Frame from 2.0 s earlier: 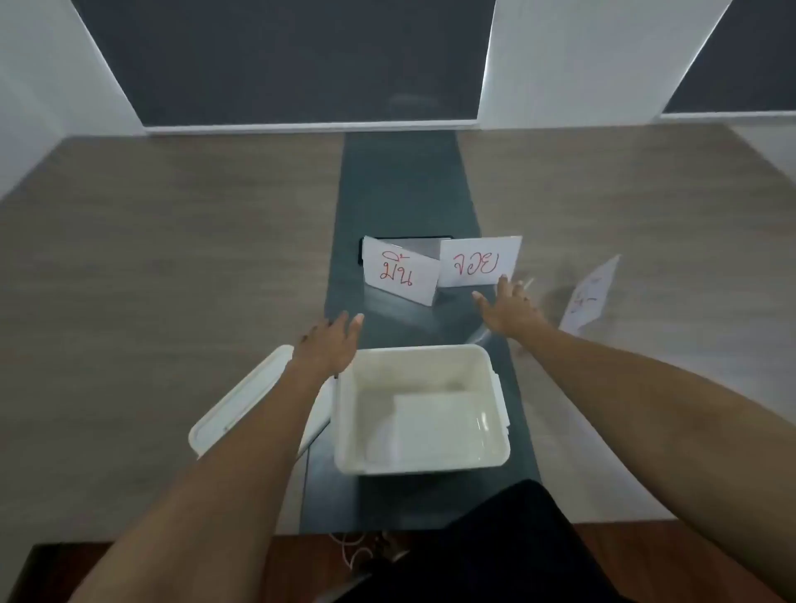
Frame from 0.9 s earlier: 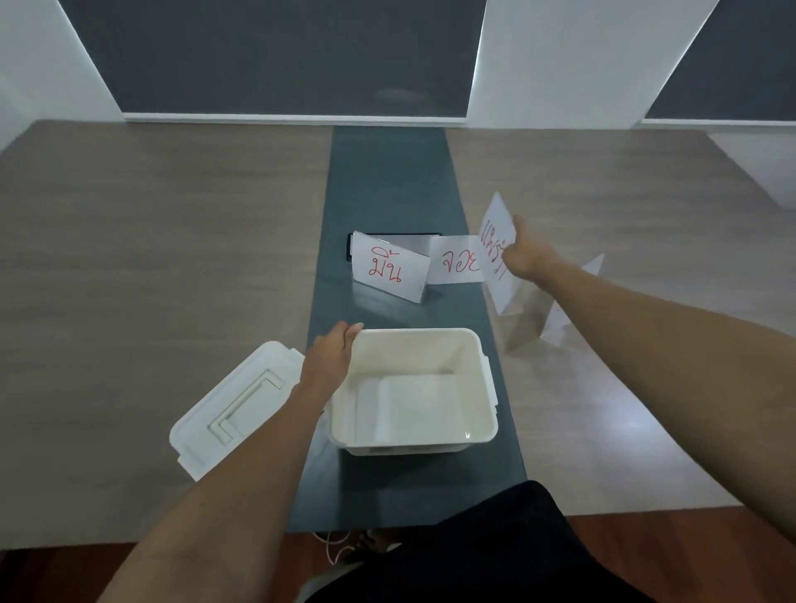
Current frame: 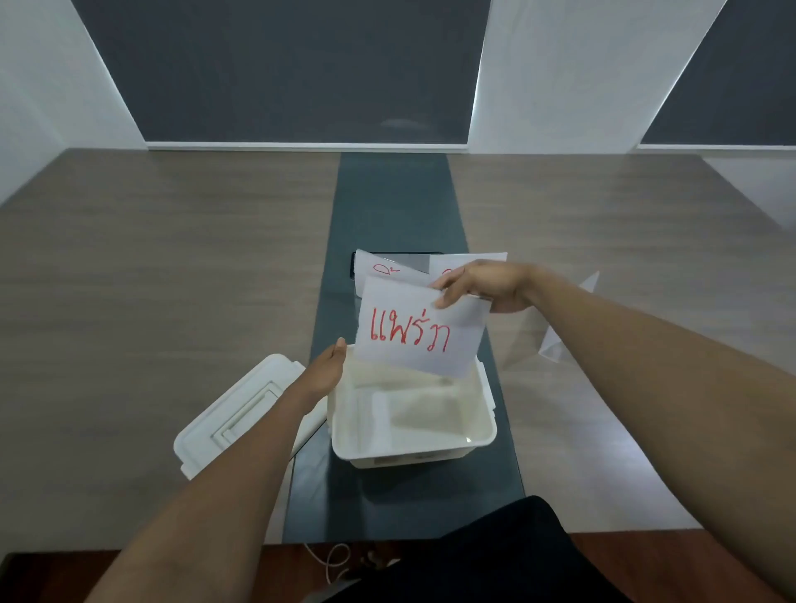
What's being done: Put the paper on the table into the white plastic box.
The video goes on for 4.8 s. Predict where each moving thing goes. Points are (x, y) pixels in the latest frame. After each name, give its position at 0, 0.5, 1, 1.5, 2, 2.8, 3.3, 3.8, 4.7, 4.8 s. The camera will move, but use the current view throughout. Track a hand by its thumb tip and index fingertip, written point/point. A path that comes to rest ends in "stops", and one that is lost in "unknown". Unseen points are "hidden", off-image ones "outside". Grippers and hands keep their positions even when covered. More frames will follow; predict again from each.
white paper card with red Thai word แพร่วา: (420, 327) (412, 420) (434, 434) (434, 434) (434, 434) (434, 434) (434, 434) hidden hidden hidden
white paper card with red Thai word ไอซ์: (566, 321) (566, 321) (566, 321) (566, 321) (582, 304) (540, 262) (460, 288) (445, 388) (427, 410) (427, 410)
left hand: (344, 336)/(348, 345) (344, 336)/(346, 344) (359, 310)/(364, 321) (372, 321)/(371, 329) (398, 317)/(403, 339) (398, 316)/(395, 331) (391, 319)/(387, 335) (385, 317)/(393, 343) stops
right hand: (441, 309)/(423, 305) (429, 402)/(413, 403) (435, 395)/(423, 396) (483, 298)/(479, 306) (565, 303)/(582, 290) (565, 266)/(559, 268) (504, 271)/(485, 269) (477, 351)/(464, 355) (481, 398)/(471, 403) (469, 369)/(461, 375)

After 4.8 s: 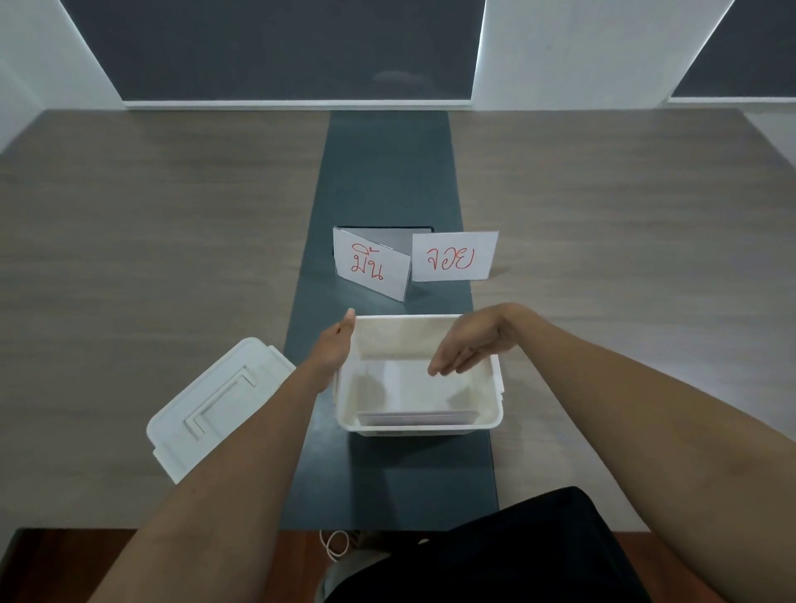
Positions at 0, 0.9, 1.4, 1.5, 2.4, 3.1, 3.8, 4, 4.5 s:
white paper card with red Thai word มิ้น: (372, 264) (372, 264) (368, 256) (368, 256) (379, 272) (389, 389) (404, 393) stops
left hand: (352, 308)/(364, 330) (318, 298)/(330, 317) (318, 298)/(331, 320) (318, 298)/(331, 319) (314, 304)/(324, 315) (317, 312)/(328, 330) (320, 303)/(329, 320) (327, 298)/(335, 312) (353, 278)/(357, 295)
right hand: (439, 367)/(432, 371) (412, 250)/(411, 263) (399, 260)/(400, 264) (399, 253)/(399, 258) (429, 260)/(423, 260) (444, 369)/(422, 371) (428, 272)/(422, 277) (440, 248)/(433, 254) (472, 221)/(462, 213)

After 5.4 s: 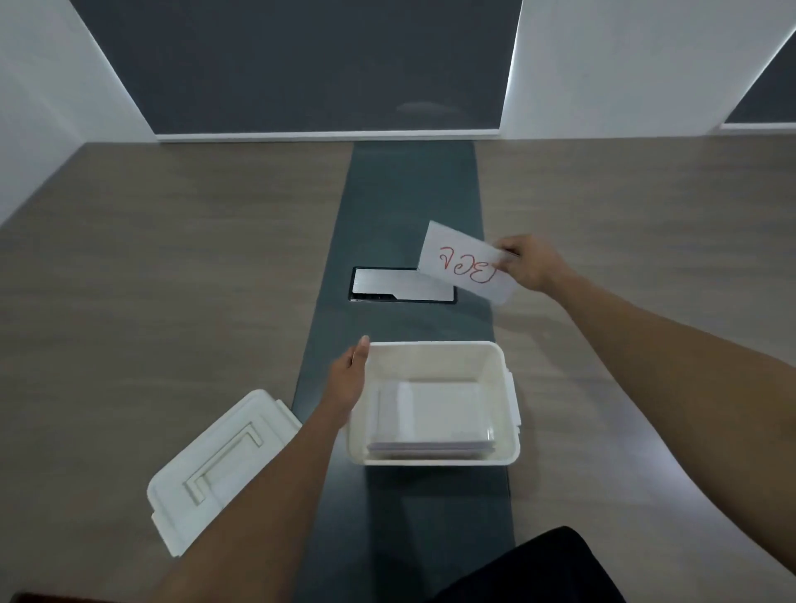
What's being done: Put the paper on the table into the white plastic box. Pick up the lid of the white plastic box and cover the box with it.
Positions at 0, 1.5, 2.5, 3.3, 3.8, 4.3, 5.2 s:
white paper card with red Thai word จอย: (469, 262) (430, 448) hidden hidden hidden hidden hidden
white plastic lid with handle: (224, 468) (224, 468) (224, 468) (220, 476) (212, 473) (226, 361) (391, 327)
left hand: (368, 338)/(374, 357) (353, 362)/(364, 381) (200, 372)/(222, 382) (156, 520)/(170, 521) (144, 514)/(150, 508) (151, 385)/(161, 384) (306, 330)/(307, 317)
right hand: (499, 262)/(490, 260) (442, 436)/(441, 434) (301, 358)/(302, 366) (277, 420)/(277, 426) (253, 419)/(272, 409) (275, 308)/(288, 314) (476, 301)/(486, 310)

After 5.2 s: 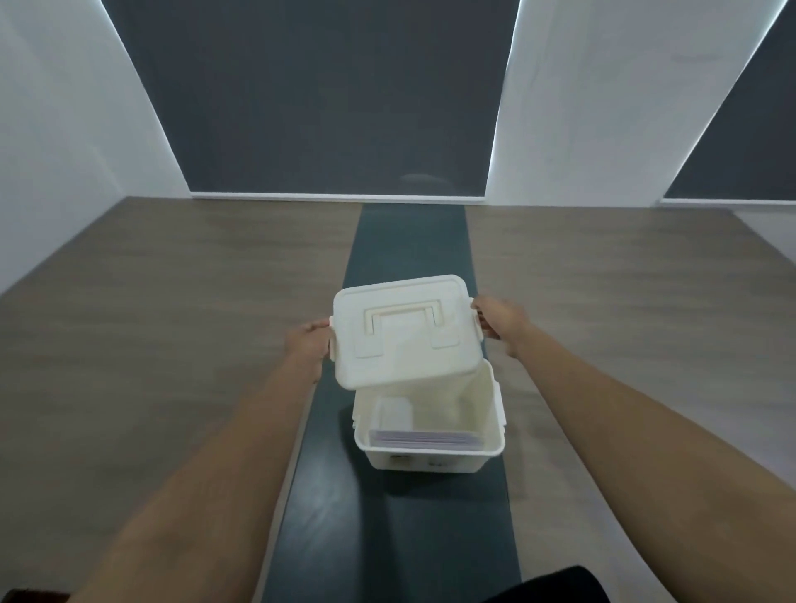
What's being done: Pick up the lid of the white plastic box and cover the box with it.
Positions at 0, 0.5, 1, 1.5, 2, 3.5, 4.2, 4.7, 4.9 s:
white plastic lid with handle: (407, 331) (423, 350) (428, 398) (430, 400) (429, 403) (428, 401) (419, 371) (416, 360) (416, 360)
white plastic box: (429, 418) (429, 418) (429, 418) (429, 418) (429, 418) (427, 433) (418, 401) (415, 390) (415, 390)
left hand: (334, 337)/(335, 327) (344, 350)/(348, 343) (346, 391)/(350, 388) (351, 391)/(355, 386) (361, 384)/(357, 384) (358, 377)/(358, 394) (367, 365)/(363, 357) (326, 382)/(318, 390) (359, 449)/(332, 430)
right hand: (475, 309)/(483, 313) (492, 337)/(500, 338) (499, 381)/(501, 385) (501, 380)/(499, 387) (499, 381)/(498, 397) (498, 378)/(505, 401) (452, 346)/(463, 365) (495, 387)/(490, 390) (469, 448)/(485, 422)

